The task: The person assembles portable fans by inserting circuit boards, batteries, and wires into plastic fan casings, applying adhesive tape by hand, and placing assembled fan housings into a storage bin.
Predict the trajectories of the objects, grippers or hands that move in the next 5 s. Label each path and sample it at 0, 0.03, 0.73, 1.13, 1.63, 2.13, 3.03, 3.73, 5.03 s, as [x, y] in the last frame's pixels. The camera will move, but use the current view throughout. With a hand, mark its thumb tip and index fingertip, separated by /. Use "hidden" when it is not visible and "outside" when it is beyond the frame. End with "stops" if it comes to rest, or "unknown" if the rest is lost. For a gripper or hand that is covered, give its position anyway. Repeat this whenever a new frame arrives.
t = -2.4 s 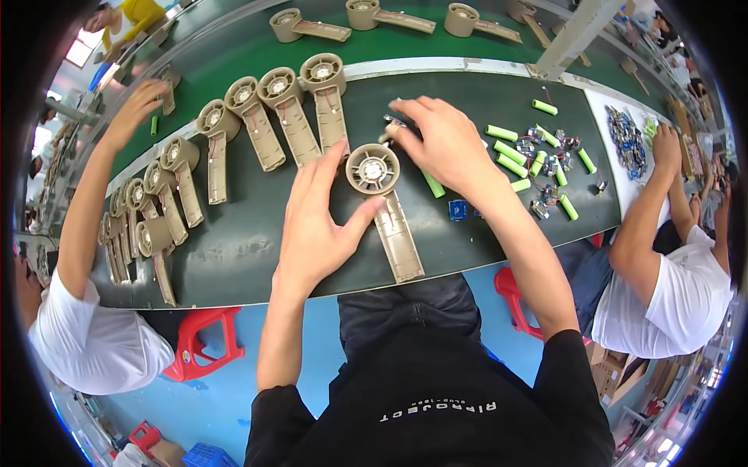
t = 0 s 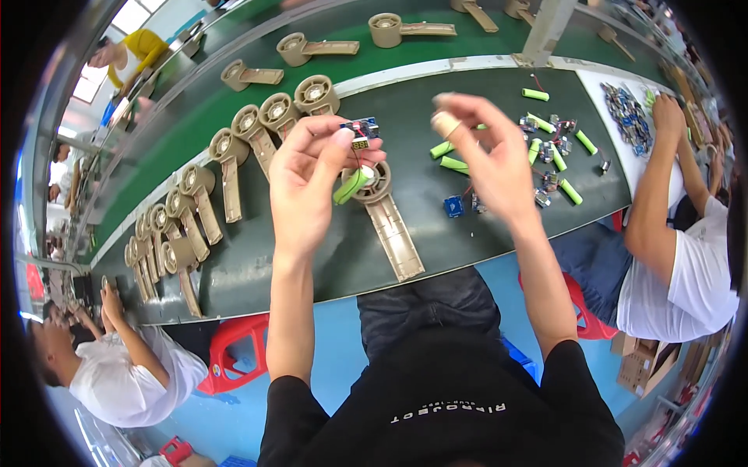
tan fan casing: [386, 219] [386, 219] [386, 219] [386, 219] [386, 219] [386, 219] [376, 217] [370, 225] [372, 229]
green battery wired to circuit board: [354, 163] [354, 169] [333, 188] [340, 200] [335, 252] [354, 235] hidden [342, 231] [362, 234]
left hand: [341, 136]/[348, 125] [341, 142]/[348, 131] [315, 216]/[290, 192] [324, 223]/[321, 202] [301, 210]/[319, 193] [364, 231]/[360, 225] [390, 238]/[374, 229] [355, 226]/[356, 208] [354, 240]/[356, 212]
right hand: [441, 124]/[446, 97] [423, 136]/[422, 109] [338, 220]/[328, 172] [347, 199]/[330, 174] [351, 262]/[310, 248] [415, 225]/[405, 210] [385, 206]/[396, 207] [382, 217]/[375, 211] [378, 220]/[373, 213]

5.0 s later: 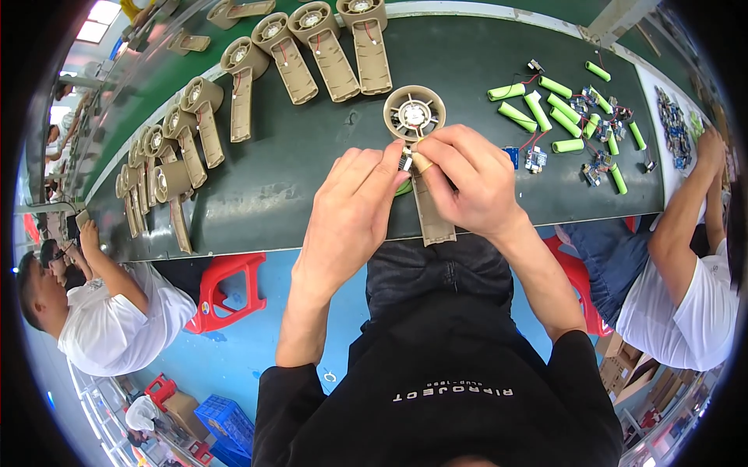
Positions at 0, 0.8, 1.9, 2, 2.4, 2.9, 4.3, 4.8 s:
tan fan casing: [424, 166] [419, 160] [172, 49] [163, 51] [163, 51] [163, 51] hidden hidden
tan fan casing: [238, 12] [238, 12] [238, 12] [238, 12] outside [394, 158] [438, 157] [442, 167]
green battery wired to circuit board: [404, 170] [397, 155] hidden hidden hidden hidden hidden hidden
green battery wired to circuit board: [511, 158] [511, 158] hidden hidden hidden [542, 155] [401, 162] [404, 172]
left hand: [393, 176]/[403, 143] [405, 175]/[397, 135] [180, 59]/[166, 55] [187, 46]/[172, 35] [173, 39]/[168, 20] [356, 138]/[392, 74] [423, 157]/[423, 160] [410, 175]/[405, 147]
right hand: [426, 157]/[424, 148] [422, 149]/[416, 136] [449, 157]/[448, 133] [451, 156]/[449, 133] [468, 153]/[469, 136] [523, 180]/[538, 148] [445, 161]/[442, 147] [436, 161]/[436, 150]

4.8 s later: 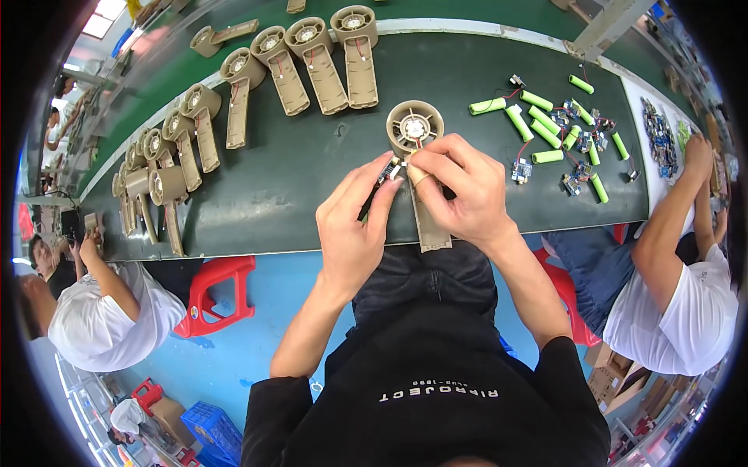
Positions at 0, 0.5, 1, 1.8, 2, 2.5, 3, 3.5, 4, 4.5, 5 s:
tan fan casing: [424, 175] [426, 174] [421, 170] [207, 14] [202, 28] [202, 28] [202, 28] [202, 28] [202, 28] hidden hidden
tan fan casing: hidden hidden hidden [184, 63] [201, 55] [121, 66] [397, 164] [427, 184] [427, 184] [433, 162] [432, 162]
green battery wired to circuit board: [386, 177] [402, 168] [402, 164] [206, 30] [192, 46] [192, 46] [192, 46] [192, 46] [192, 46] [192, 46] hidden
green battery wired to circuit board: [493, 100] [493, 100] [493, 100] [493, 100] [493, 100] [493, 100] [492, 103] [450, 155] [322, 221] [393, 161] [407, 164]
left hand: [393, 182]/[389, 155] [402, 178]/[402, 148] [399, 178]/[400, 149] [224, 17]/[212, 20] [198, 29]/[180, 40] [118, 49]/[100, 55] [404, 144]/[406, 84] [455, 127]/[453, 60] [417, 194]/[408, 184] [399, 175]/[403, 147] [401, 177]/[405, 146]
right hand: [418, 169]/[417, 158] [424, 164]/[422, 155] [421, 164]/[416, 152] [456, 151]/[457, 125] [455, 156]/[454, 132] [495, 147]/[500, 124] [522, 83]/[525, 72] [476, 119]/[469, 85] [438, 173]/[427, 159] [421, 170]/[425, 161] [425, 164]/[426, 162]

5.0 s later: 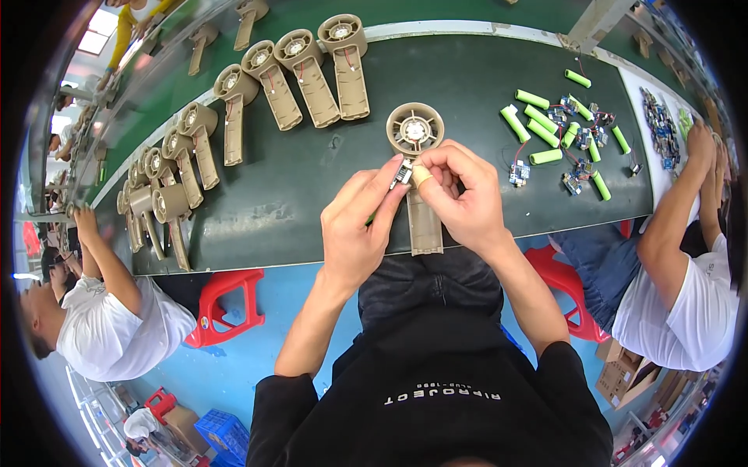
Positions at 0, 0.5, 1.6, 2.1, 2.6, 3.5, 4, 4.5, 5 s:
tan fan casing: [421, 177] [419, 178] [411, 183] [406, 183] [413, 167] [162, 79] [155, 82] stops
tan fan casing: [200, 49] [200, 49] [200, 49] [200, 49] [200, 49] [200, 49] [111, 67] [361, 136] [423, 153]
green battery wired to circuit board: [402, 174] [403, 172] [408, 174] [409, 176] [401, 182] [160, 99] [153, 106] stops
left hand: [396, 188]/[398, 158] [399, 189]/[398, 157] [399, 191]/[406, 161] [398, 190]/[406, 160] [428, 197]/[383, 137] [159, 79]/[155, 83] [130, 108]/[128, 116] [309, 201]/[315, 191] [407, 214]/[397, 202]
right hand: [420, 174]/[421, 172] [421, 171]/[423, 161] [427, 170]/[423, 162] [424, 170]/[422, 164] [462, 156]/[460, 133] [461, 166]/[469, 136] [450, 173]/[459, 144] [585, 103]/[587, 94] [596, 117]/[597, 103]

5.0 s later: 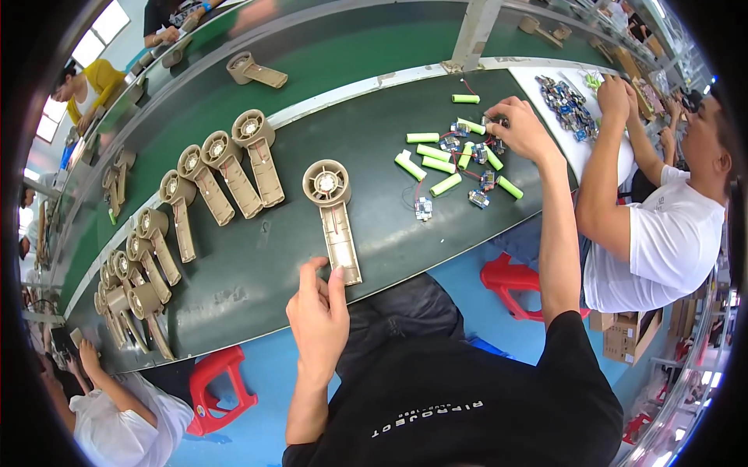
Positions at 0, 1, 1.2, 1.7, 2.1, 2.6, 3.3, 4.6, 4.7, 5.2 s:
tan fan casing: [334, 218] [332, 221] [332, 221] [332, 221] [331, 224] [338, 233] [333, 235] [110, 185] stops
tan fan casing: [124, 173] [124, 173] [124, 173] [124, 173] [124, 173] [124, 173] [124, 173] [124, 173] [88, 190] [78, 194]
green battery wired to circuit board: [482, 125] [498, 136] [372, 247] [330, 261] [310, 267] [319, 228] [327, 229] [118, 197] stops
left hand: [336, 272]/[326, 265] [337, 248]/[327, 227] [383, 258]/[370, 209] [332, 242]/[330, 234] [319, 221]/[328, 226] [324, 238]/[318, 216] [329, 241]/[323, 215] [107, 198]/[106, 190] [99, 209]/[92, 209] [68, 237]/[64, 234]
right hand: [494, 125]/[493, 111] [513, 113]/[498, 101] [396, 202]/[376, 189] [361, 220]/[350, 209] [342, 222]/[332, 213] [339, 221]/[337, 213] [346, 226]/[340, 212] [382, 211]/[375, 193] [387, 213]/[378, 196] [356, 215]/[347, 200]

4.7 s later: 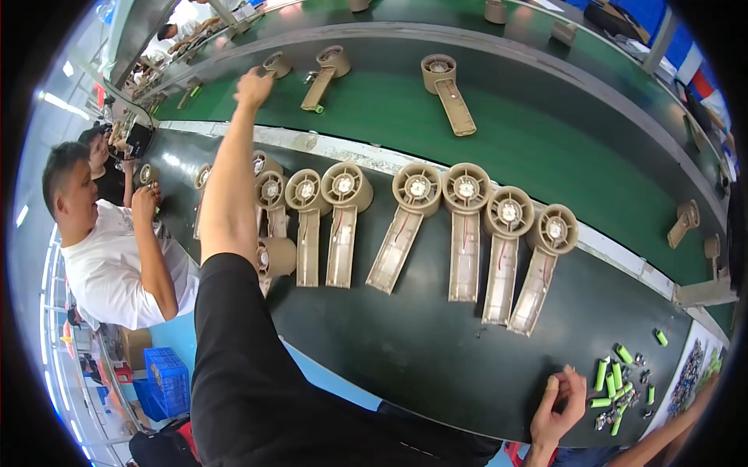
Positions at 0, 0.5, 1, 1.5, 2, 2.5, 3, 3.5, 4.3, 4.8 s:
tan fan casing: [271, 70] [258, 54] [548, 407] [546, 402] [546, 402] [536, 378] [534, 375] [533, 370] [530, 367] [535, 357]
green battery wired to circuit board: [627, 350] [627, 350] [627, 350] [641, 366] [503, 391] [503, 363] [523, 369] [526, 368] [522, 372] [518, 367]
left hand: [263, 79]/[254, 72] [205, 79]/[203, 73] [457, 411]/[475, 382] [516, 420]/[533, 402] [516, 404]/[536, 388] [522, 381]/[523, 375] [514, 384]/[531, 375] [518, 383]/[536, 382] [514, 383]/[530, 380] [518, 390]/[532, 366]
right hand: [554, 379]/[563, 366] [540, 369]/[549, 359] [651, 362]/[658, 347] [640, 381]/[653, 373] [551, 416]/[560, 401] [539, 386]/[542, 377] [536, 385]/[537, 380] [539, 383]/[542, 376] [538, 385]/[543, 386] [567, 385]/[591, 372]

